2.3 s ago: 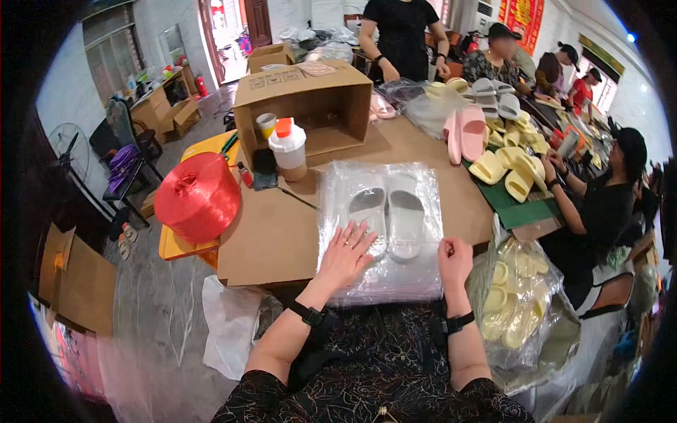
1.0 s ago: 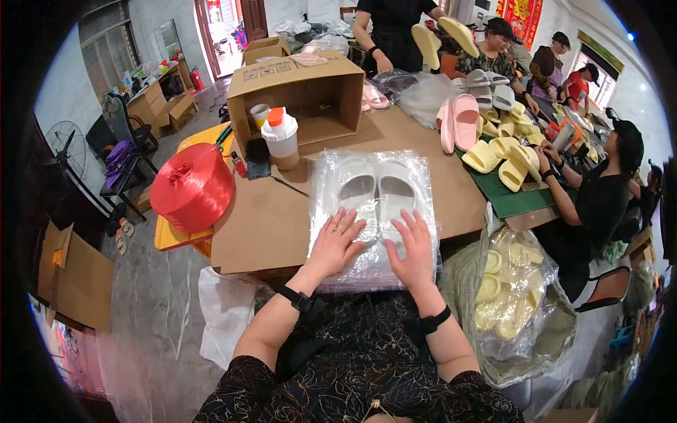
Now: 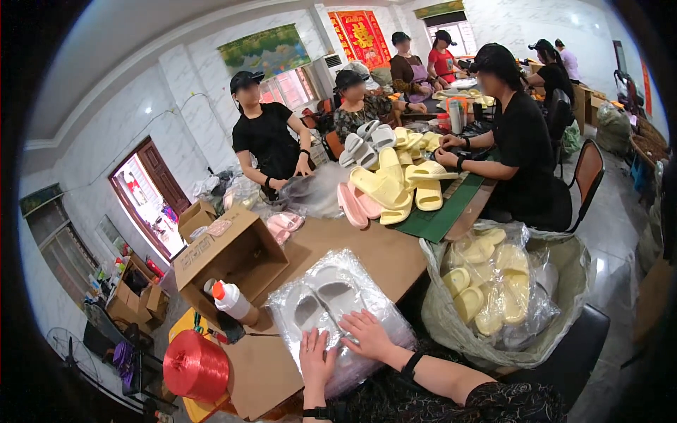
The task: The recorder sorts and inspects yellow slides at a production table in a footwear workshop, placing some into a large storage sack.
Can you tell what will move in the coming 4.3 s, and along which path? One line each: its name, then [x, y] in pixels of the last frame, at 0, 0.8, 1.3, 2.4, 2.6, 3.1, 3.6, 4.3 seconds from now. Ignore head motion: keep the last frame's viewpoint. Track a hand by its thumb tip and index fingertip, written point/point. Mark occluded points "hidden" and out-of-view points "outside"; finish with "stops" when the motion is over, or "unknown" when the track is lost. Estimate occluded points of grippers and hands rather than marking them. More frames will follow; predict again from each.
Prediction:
right hand: [343, 339]/[341, 323] [368, 280]/[380, 245] [379, 207]/[400, 142] [377, 225]/[384, 163] [381, 229]/[391, 167] [384, 231]/[393, 173] [386, 229]/[393, 178] [383, 242]/[390, 196]

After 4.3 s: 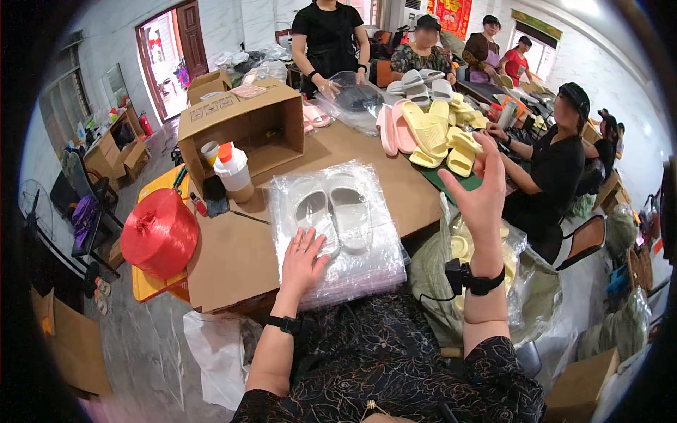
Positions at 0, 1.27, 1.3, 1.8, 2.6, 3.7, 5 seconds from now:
right hand: [446, 173]/[476, 138] [351, 224]/[352, 224] stops

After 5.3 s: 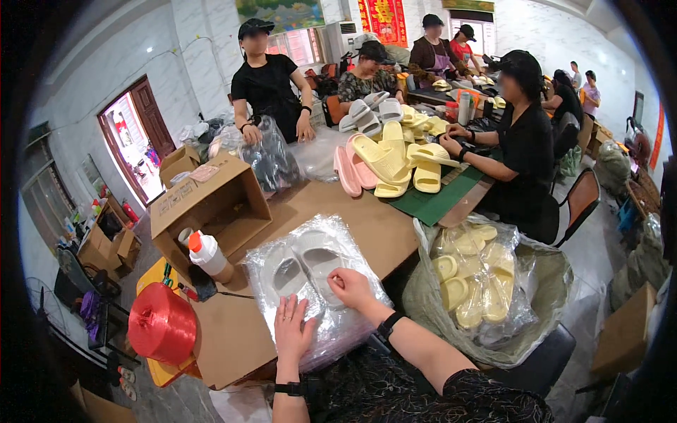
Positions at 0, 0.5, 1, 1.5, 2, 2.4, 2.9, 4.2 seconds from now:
bagged pair of gray slides: [307, 269] [307, 269] [307, 269] [307, 269] [307, 269] [307, 269] [306, 271] [536, 283]
right hand: [330, 281]/[332, 278] [383, 272]/[472, 134] [407, 193]/[462, 109] [346, 243]/[365, 191] [312, 307]/[308, 288] [357, 274]/[358, 254] [304, 270]/[319, 261] [542, 282]/[546, 289]

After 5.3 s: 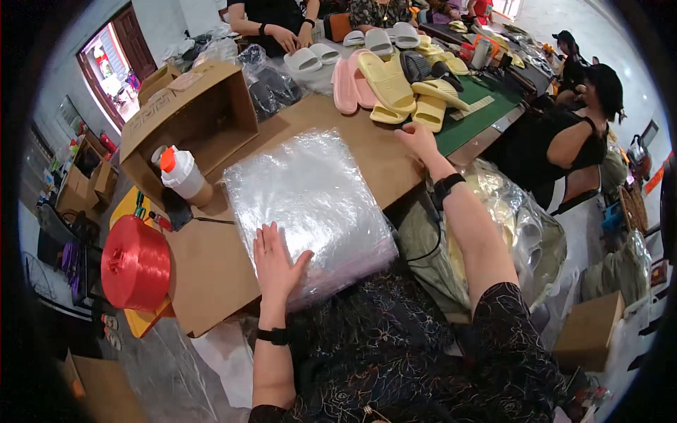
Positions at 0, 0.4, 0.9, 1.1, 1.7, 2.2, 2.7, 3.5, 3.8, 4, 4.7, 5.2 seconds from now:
yellow slide: [388, 113] [388, 113] [388, 112] [369, 133] [348, 160] [349, 156] [296, 213] [291, 219] [291, 219] [291, 219] [291, 219] [352, 194]
yellow slide: [428, 112] [430, 109] [426, 114] [405, 134] [393, 154] [370, 128] [300, 160] [328, 169] [318, 162] [330, 154] [325, 179] [362, 170]
right hand: [394, 133]/[403, 131] [398, 120]/[425, 126] [402, 126]/[409, 126] [389, 147]/[394, 145] [387, 145]/[400, 132] [383, 94]/[376, 100] [311, 144]/[310, 119] [341, 189]/[346, 150] [347, 172]/[343, 152] [358, 166]/[338, 165] [318, 202]/[332, 181] [366, 174]/[370, 177]

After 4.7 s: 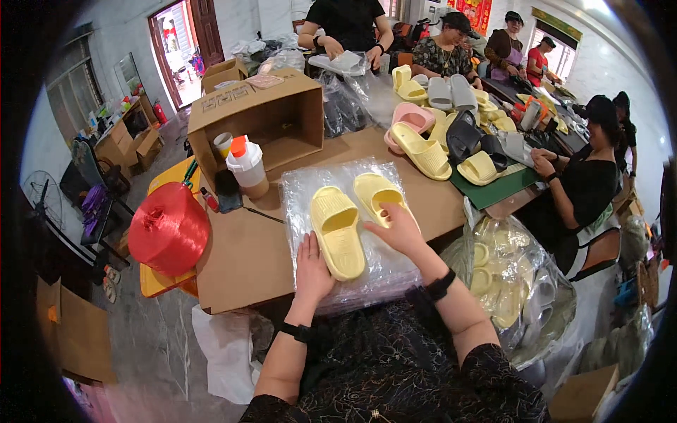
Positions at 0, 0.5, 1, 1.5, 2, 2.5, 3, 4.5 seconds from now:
yellow slide: [337, 232] [399, 223] [462, 264] [473, 270] [462, 272] [387, 303] [376, 291] [337, 218]
yellow slide: [383, 203] [415, 203] [477, 248] [489, 255] [481, 257] [424, 268] [413, 260] [374, 212]
left hand: [339, 265]/[322, 239] [353, 267]/[327, 236] [360, 254]/[344, 221] [357, 270]/[352, 248] [366, 270]/[365, 251] [350, 249]/[358, 244] [380, 282]/[395, 261] [321, 278]/[319, 286]
right hand: [368, 223]/[382, 208] [414, 209]/[416, 212] [472, 256]/[470, 243] [479, 263]/[475, 254] [476, 267]/[473, 256] [406, 299]/[413, 290] [392, 279]/[399, 275] [418, 250]/[417, 260]

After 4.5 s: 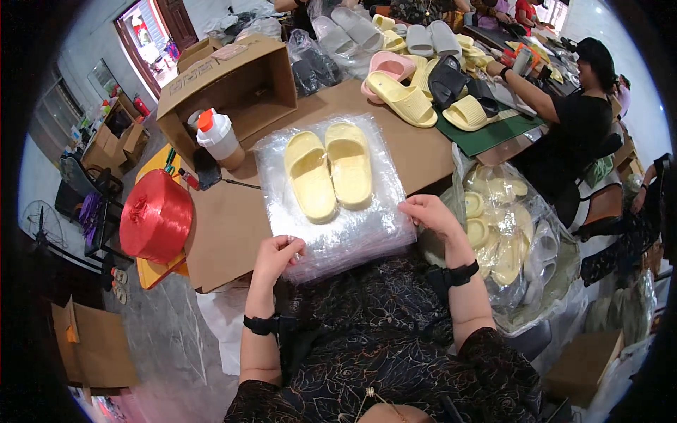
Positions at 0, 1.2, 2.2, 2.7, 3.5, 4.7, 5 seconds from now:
yellow slide: [310, 176] [310, 176] [311, 172] [330, 167] [516, 239] hidden hidden
yellow slide: [349, 165] [349, 165] [349, 161] [362, 148] [545, 232] hidden hidden
clear plastic bag: [331, 188] [330, 185] [330, 181] [350, 163] [523, 240] hidden hidden
yellow slide: [402, 99] [402, 99] [402, 99] [402, 99] [402, 99] [350, 68] [304, 158]
yellow slide: [422, 78] [422, 78] [422, 78] [422, 78] [422, 78] [355, 147] [372, 171]
left hand: [302, 241]/[301, 250] [270, 222]/[265, 204] [321, 220]/[303, 192] [325, 223]/[293, 195] [319, 224]/[291, 195] [327, 231]/[295, 204] [324, 229]/[293, 201]
right hand: [402, 201]/[403, 213] [399, 186]/[404, 174] [334, 160]/[349, 156] [344, 152]/[352, 152] [537, 241]/[539, 244] [339, 68]/[352, 53] [303, 161]/[306, 134]

